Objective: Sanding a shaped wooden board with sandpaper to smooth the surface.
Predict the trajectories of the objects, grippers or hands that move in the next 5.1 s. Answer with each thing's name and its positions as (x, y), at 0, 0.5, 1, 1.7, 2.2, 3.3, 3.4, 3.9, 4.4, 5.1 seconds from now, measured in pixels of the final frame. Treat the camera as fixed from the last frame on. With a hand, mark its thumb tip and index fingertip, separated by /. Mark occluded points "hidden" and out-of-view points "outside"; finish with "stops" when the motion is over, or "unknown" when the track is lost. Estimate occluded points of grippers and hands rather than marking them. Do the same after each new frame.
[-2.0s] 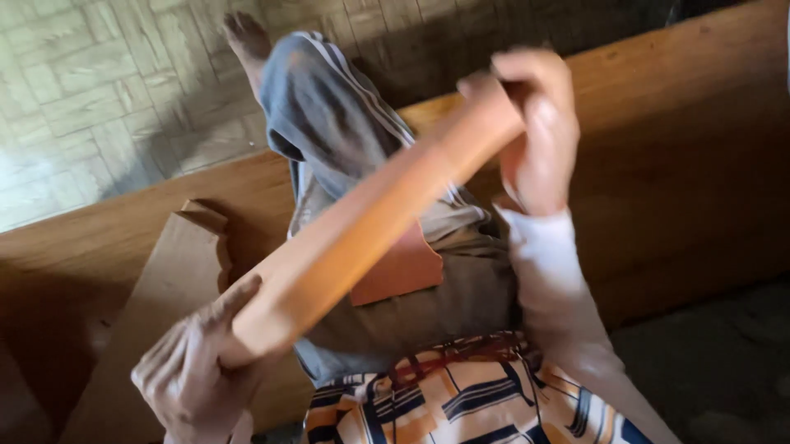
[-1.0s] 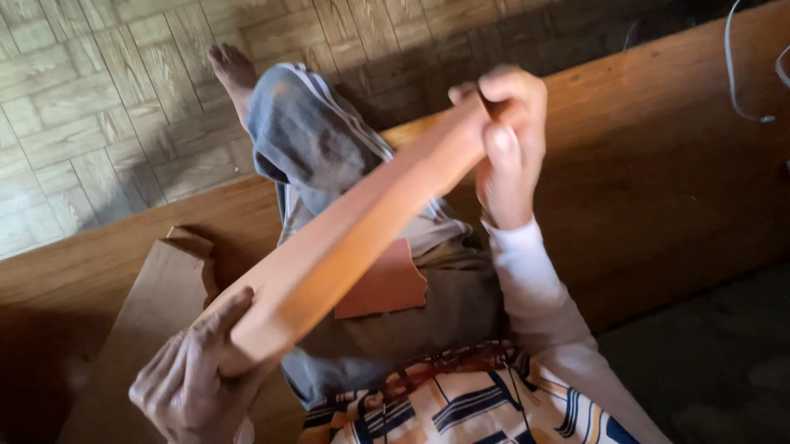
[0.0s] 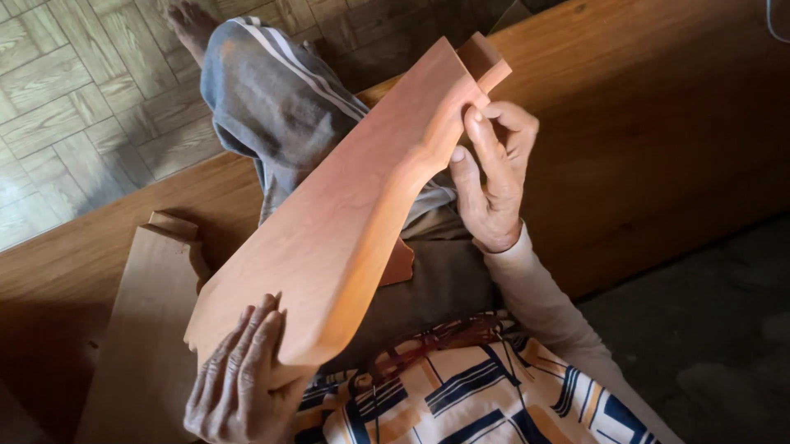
shaped reddish wooden board: (333, 228) (340, 229) (349, 230) (340, 198) (300, 160) (281, 159) (284, 159) (283, 164) (293, 168) (302, 169)
reddish sandpaper sheet: (395, 261) (395, 261) (395, 261) (395, 261) (395, 261) (352, 267) (351, 267) (379, 214) (489, 145) (462, 49)
left hand: (301, 345)/(278, 313) (324, 350)/(297, 319) (344, 356)/(344, 320) (276, 318)/(229, 276) (223, 250)/(162, 209) (203, 214)/(145, 220) (208, 213)/(149, 223) (216, 224)/(152, 242) (236, 242)/(172, 218) (260, 253)/(191, 223)
right hand: (461, 153)/(474, 113) (444, 192)/(454, 171) (465, 159)/(470, 149) (456, 123)/(462, 80) (429, 99)/(421, 56) (356, 312)/(352, 262) (353, 312)/(344, 262) (409, 257)/(369, 210) (539, 130)/(448, 98) (457, 77)/(459, 45)

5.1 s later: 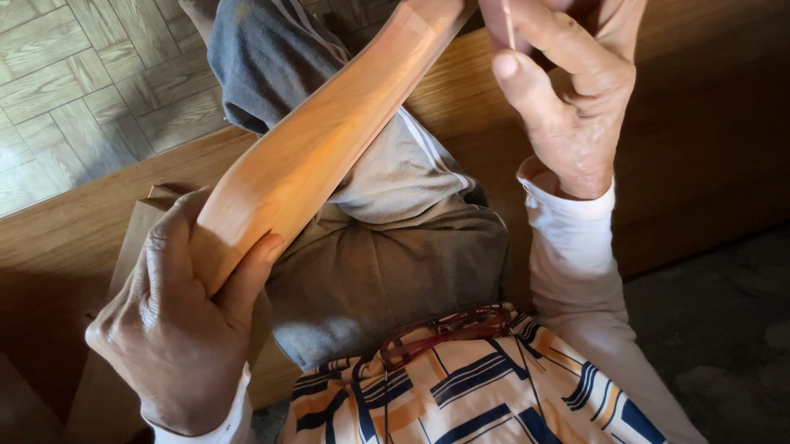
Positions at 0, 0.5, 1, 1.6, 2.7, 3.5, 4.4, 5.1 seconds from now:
reddish sandpaper sheet: (509, 19) (512, 20) (509, 17) (530, 16) hidden (542, 5) (521, 10) (488, 8)
right hand: (499, 50)/(503, 14) (485, 87)/(481, 48) (482, 67)/(472, 26) (504, 71)/(492, 20) (469, 51)/(464, 7) (513, 68)/(502, 11) (491, 70)/(479, 26) (459, 63)/(448, 6)

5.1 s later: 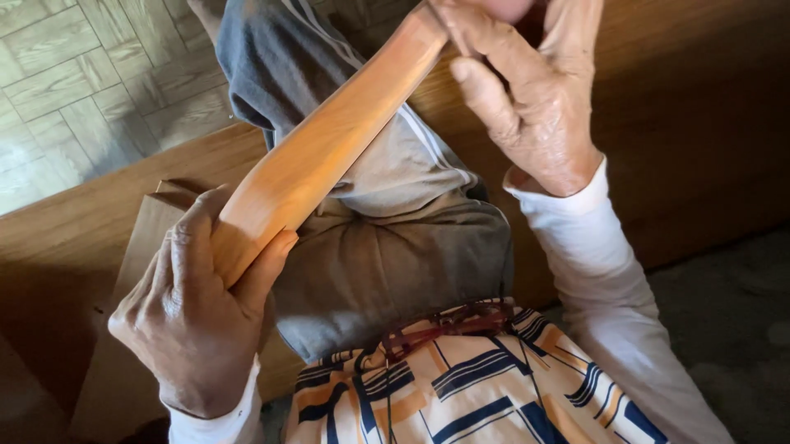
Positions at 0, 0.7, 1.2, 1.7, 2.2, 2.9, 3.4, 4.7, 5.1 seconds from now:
shaped reddish wooden board: (331, 141) (354, 132) (348, 190) (348, 196) (354, 192) (351, 185) (357, 176) (372, 156) (338, 154)
reddish sandpaper sheet: (491, 9) (372, 247) stops
left hand: (288, 226)/(219, 194) (290, 252)/(219, 212) (338, 303)/(278, 265) (347, 304)/(293, 263) (339, 314)/(293, 261) (318, 278)/(249, 232) (291, 281)/(227, 244) (333, 256)/(261, 226) (319, 215)/(234, 212)
right hand: (462, 63)/(452, 7) (420, 233)/(407, 203) (565, 33)/outside (514, 47)/(497, 1) (532, 30)/outside (441, 107)/(410, 20) (480, 81)/(469, 12) (490, 21)/(465, 0) (427, 47)/(393, 44)

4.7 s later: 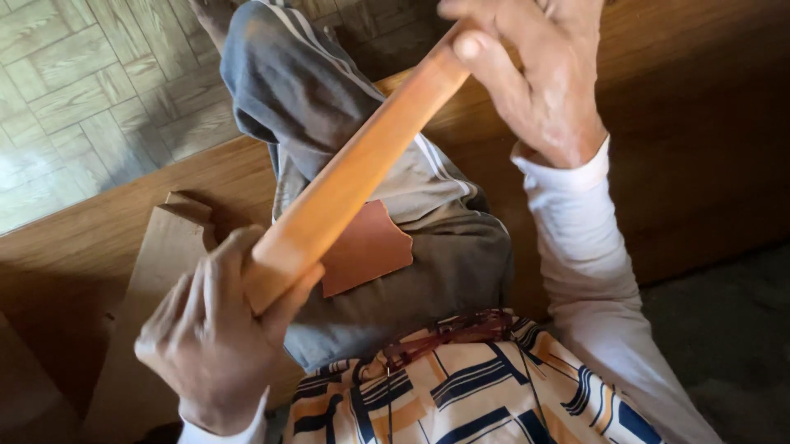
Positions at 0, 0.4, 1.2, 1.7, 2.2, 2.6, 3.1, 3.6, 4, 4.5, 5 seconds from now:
shaped reddish wooden board: (358, 166) (326, 165) (327, 156) (298, 109) (291, 98) (322, 90) (337, 106) (346, 133) (380, 170) (395, 173) (397, 165)
reddish sandpaper sheet: (367, 249) (367, 249) (367, 249) (367, 249) (367, 249) (367, 249) (369, 253) (451, 196) (443, 198) (508, 124) (390, 373)
left hand: (323, 264)/(254, 235) (311, 224)/(229, 221) (237, 288)/(211, 298) (173, 237)/(148, 231) (182, 216)/(152, 220) (230, 228)/(166, 228) (268, 252)/(207, 278) (310, 283)/(245, 265) (347, 307)/(296, 269) (360, 308)/(322, 269) (362, 312)/(328, 272)
right hand: (466, 38)/(446, 17) (403, 65)/(378, 59) unknown

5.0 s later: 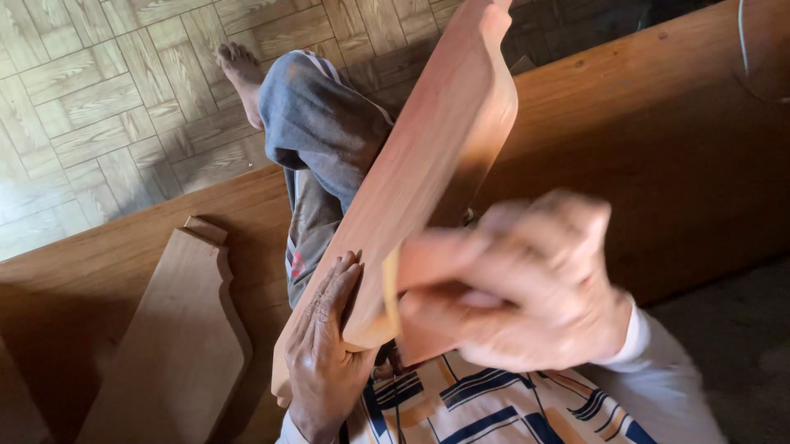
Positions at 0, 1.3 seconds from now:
reddish sandpaper sheet: (430, 294) (504, 136)
right hand: (439, 289)/(432, 276) (515, 172)/(476, 155)

